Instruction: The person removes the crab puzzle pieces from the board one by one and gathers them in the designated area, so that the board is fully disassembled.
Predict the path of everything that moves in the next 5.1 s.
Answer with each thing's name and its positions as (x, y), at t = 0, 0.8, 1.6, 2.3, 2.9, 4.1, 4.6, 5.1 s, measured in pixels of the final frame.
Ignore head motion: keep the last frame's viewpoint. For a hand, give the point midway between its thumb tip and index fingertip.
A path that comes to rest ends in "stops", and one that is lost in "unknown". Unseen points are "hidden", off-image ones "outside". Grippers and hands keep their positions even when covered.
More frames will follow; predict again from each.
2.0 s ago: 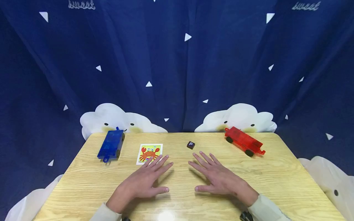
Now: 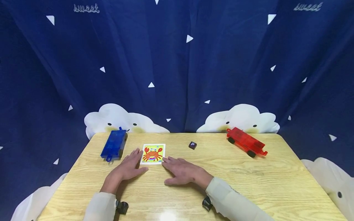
white crab puzzle board: (153, 154) (160, 164) (165, 175) (166, 175) (166, 176) (170, 183) stops
left hand: (147, 159) (153, 170) (156, 181) (169, 183) (172, 184) (179, 195) stops
right hand: (165, 172) (173, 184) (180, 197) (178, 167) (174, 166) (167, 168) (165, 167) (164, 167)

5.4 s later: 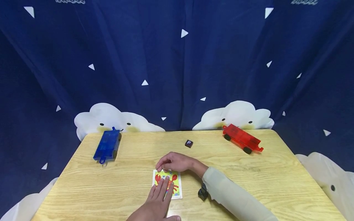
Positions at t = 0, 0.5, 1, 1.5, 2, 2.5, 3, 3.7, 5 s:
puzzle piece with red crab claw: (158, 177) (158, 177) (158, 177) (158, 177) (159, 176) (159, 175) (159, 175) (159, 175) (185, 167)
right hand: (160, 168) (162, 168) (161, 167) (161, 166) (160, 168) (160, 169) (162, 168) (160, 168) (185, 161)

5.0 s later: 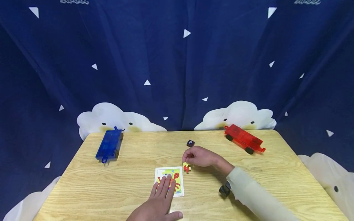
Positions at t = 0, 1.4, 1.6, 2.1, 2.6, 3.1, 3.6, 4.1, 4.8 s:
puzzle piece with red crab claw: (186, 167) (197, 171) stops
right hand: (186, 161) (198, 165) (198, 165) (185, 162) (172, 167) stops

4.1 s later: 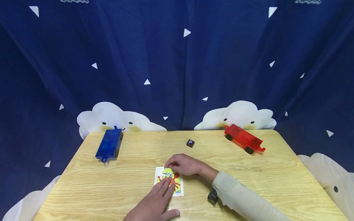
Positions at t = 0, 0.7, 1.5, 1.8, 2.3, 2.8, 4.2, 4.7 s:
puzzle piece with crab eyes: (168, 172) (168, 172) (169, 171) (175, 168) (198, 166) (214, 168) (218, 169) (218, 169)
right hand: (170, 168) (169, 168) (171, 166) (177, 163) (200, 161) (216, 163) (214, 162) (192, 164)

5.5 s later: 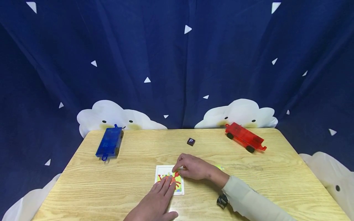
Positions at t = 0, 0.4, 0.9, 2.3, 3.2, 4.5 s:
puzzle piece with red crab claw: (177, 174) (177, 173) (177, 173) (184, 165) (231, 165) (236, 168)
right hand: (178, 171) (178, 172) (178, 171) (185, 159) (231, 159) (235, 162)

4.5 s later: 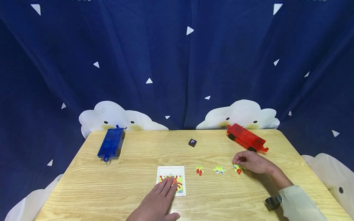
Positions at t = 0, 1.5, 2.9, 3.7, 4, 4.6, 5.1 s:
left hand: (180, 198) (184, 203) stops
right hand: (237, 163) (176, 166) (167, 173) (167, 173) (167, 172) (165, 173) (164, 174)

